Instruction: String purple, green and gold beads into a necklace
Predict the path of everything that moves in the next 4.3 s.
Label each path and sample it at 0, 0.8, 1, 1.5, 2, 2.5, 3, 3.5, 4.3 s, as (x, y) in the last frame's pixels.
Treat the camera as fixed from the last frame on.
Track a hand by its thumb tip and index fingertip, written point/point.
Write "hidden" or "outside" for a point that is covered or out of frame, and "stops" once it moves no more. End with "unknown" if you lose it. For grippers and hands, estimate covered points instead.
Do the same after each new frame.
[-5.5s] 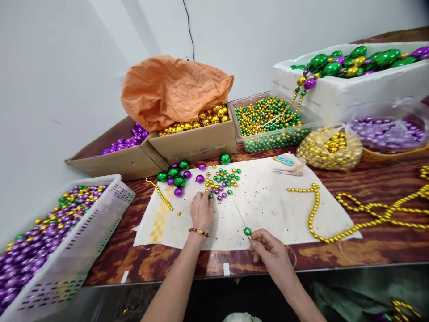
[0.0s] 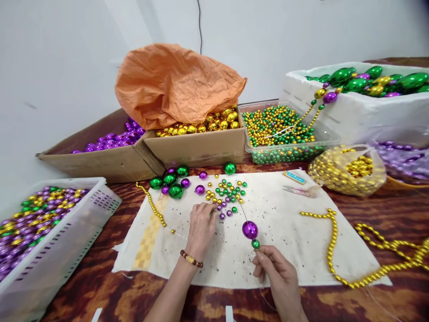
long beading needle with thread: (245, 215) (247, 212) (245, 214) (243, 217) (240, 219) (237, 219) (237, 221) (223, 221) hidden
small green bead: (255, 243) (258, 241) (256, 242) (254, 243) (253, 246) (251, 246) (251, 249) (246, 255) (238, 245)
large purple bead: (250, 230) (252, 227) (250, 228) (247, 230) (246, 231) (244, 232) (243, 234) (236, 241) (232, 228)
small gold bead: hidden hidden hidden hidden hidden hidden (210, 198) (212, 205) (228, 215)
left hand: (216, 211)/(220, 207) (220, 204)/(222, 200) (215, 213)/(218, 210) (225, 216)/(228, 213) (221, 215)/(223, 211) (209, 203)/(211, 200) (209, 200)/(209, 200) (209, 204)/(213, 198) (225, 211)/(230, 207)
right hand: (260, 253)/(256, 257) (264, 249)/(258, 254) (263, 250)/(257, 257) (260, 251)/(256, 259) (258, 254)/(255, 263) (257, 255)/(254, 263) (257, 256)/(254, 265) (253, 263)/(251, 273) (243, 252)/(239, 262)

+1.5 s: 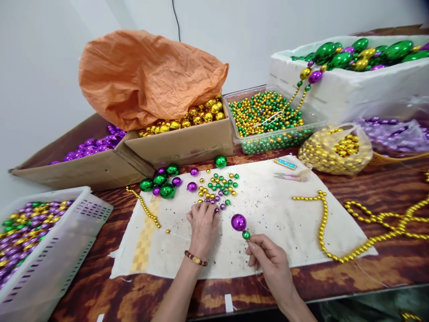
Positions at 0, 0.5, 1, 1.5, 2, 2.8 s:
long beading needle with thread: (233, 210) (231, 213) (229, 213) (228, 215) (213, 217) hidden
small green bead: (246, 234) (244, 237) (243, 238) (244, 240) (238, 248) (229, 239)
large purple bead: (239, 223) (237, 224) (236, 226) (235, 228) (227, 235) (221, 224)
small gold bead: hidden hidden hidden (200, 195) (199, 203) (216, 212)
left hand: (217, 212)/(220, 208) (212, 212)/(214, 207) (200, 201)/(202, 197) (199, 198)/(200, 198) (197, 202)/(200, 195) (212, 208)/(218, 203)
right hand: (252, 242)/(248, 249) (250, 245)/(248, 254) (249, 246)/(247, 254) (249, 247)/(247, 256) (245, 255)/(243, 264) (233, 246)/(232, 255)

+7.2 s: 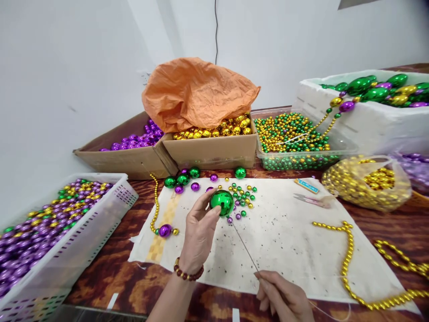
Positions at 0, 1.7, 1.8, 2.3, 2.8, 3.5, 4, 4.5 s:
long beading needle with thread: hidden hidden hidden (249, 214) (253, 223) (248, 224) (245, 227) (242, 227)
large green bead: (221, 203) (251, 236) (254, 236) (256, 234) (261, 243) (258, 243) (255, 246) (252, 246)
small purple bead: hidden (218, 211) (218, 211) (218, 211) (218, 211) (217, 206) (226, 209) (228, 207)
left hand: (219, 207)/(215, 190) (253, 250)/(245, 219) (255, 248)/(247, 218) (261, 242)/(249, 216) (214, 212)/(217, 205) (217, 208)/(217, 204) (223, 209)/(227, 205) (224, 210)/(228, 207)

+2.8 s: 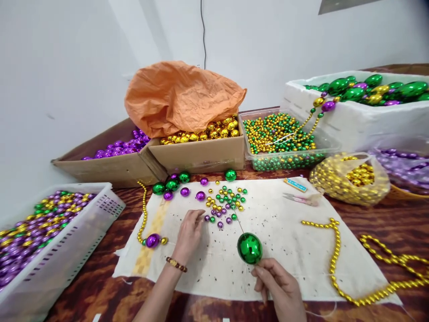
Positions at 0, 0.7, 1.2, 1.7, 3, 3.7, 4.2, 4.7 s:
long beading needle with thread: (241, 227) (237, 229) (234, 232) (232, 232) (228, 239) (248, 268) (233, 214) (261, 244)
large green bead: (249, 248) (247, 248) (244, 252) (241, 251) (240, 257) (244, 250) (238, 247) (244, 270)
small purple bead: (206, 218) (203, 213) (212, 216) (213, 213) (212, 221) (235, 231) (234, 228) hidden
left hand: (202, 218)/(206, 211) (205, 214)/(206, 209) (210, 216)/(215, 211) (211, 216)/(215, 212) (211, 220)/(215, 216) (235, 229)/(240, 228) (234, 222)/(239, 221) (259, 244)/(262, 249)
right hand: (260, 266)/(256, 275) (257, 265)/(257, 277) (255, 268)/(254, 278) (253, 268)/(253, 279) (253, 273)/(252, 281) (253, 269)/(253, 282) (242, 266)/(242, 275) (267, 247)/(261, 239)

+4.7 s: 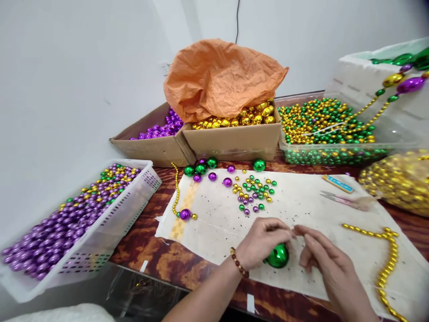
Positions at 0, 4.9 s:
long beading needle with thread: (295, 234) (269, 237)
large green bead: (276, 255) (197, 228)
left hand: (295, 234)/(298, 239) (226, 124)/(218, 115)

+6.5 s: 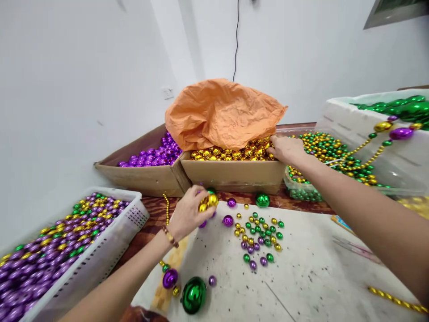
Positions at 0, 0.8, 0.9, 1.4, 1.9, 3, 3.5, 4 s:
long beading needle with thread: (280, 301) (280, 301) (280, 301) (280, 301) (280, 301) outside outside outside
handful of large gold beads: (208, 202) (203, 228) stops
large gold bead: hidden (222, 251) (223, 246) (272, 298) (291, 305) outside outside outside
left hand: (215, 205)/(214, 197) (203, 236)/(203, 214) (195, 228)/(196, 209) (262, 305)/(275, 295) (307, 317)/(292, 284) outside outside outside
right hand: (269, 145)/(276, 143) (227, 253)/(228, 247) (227, 254)/(227, 244) (272, 306)/(270, 274) outside outside outside outside

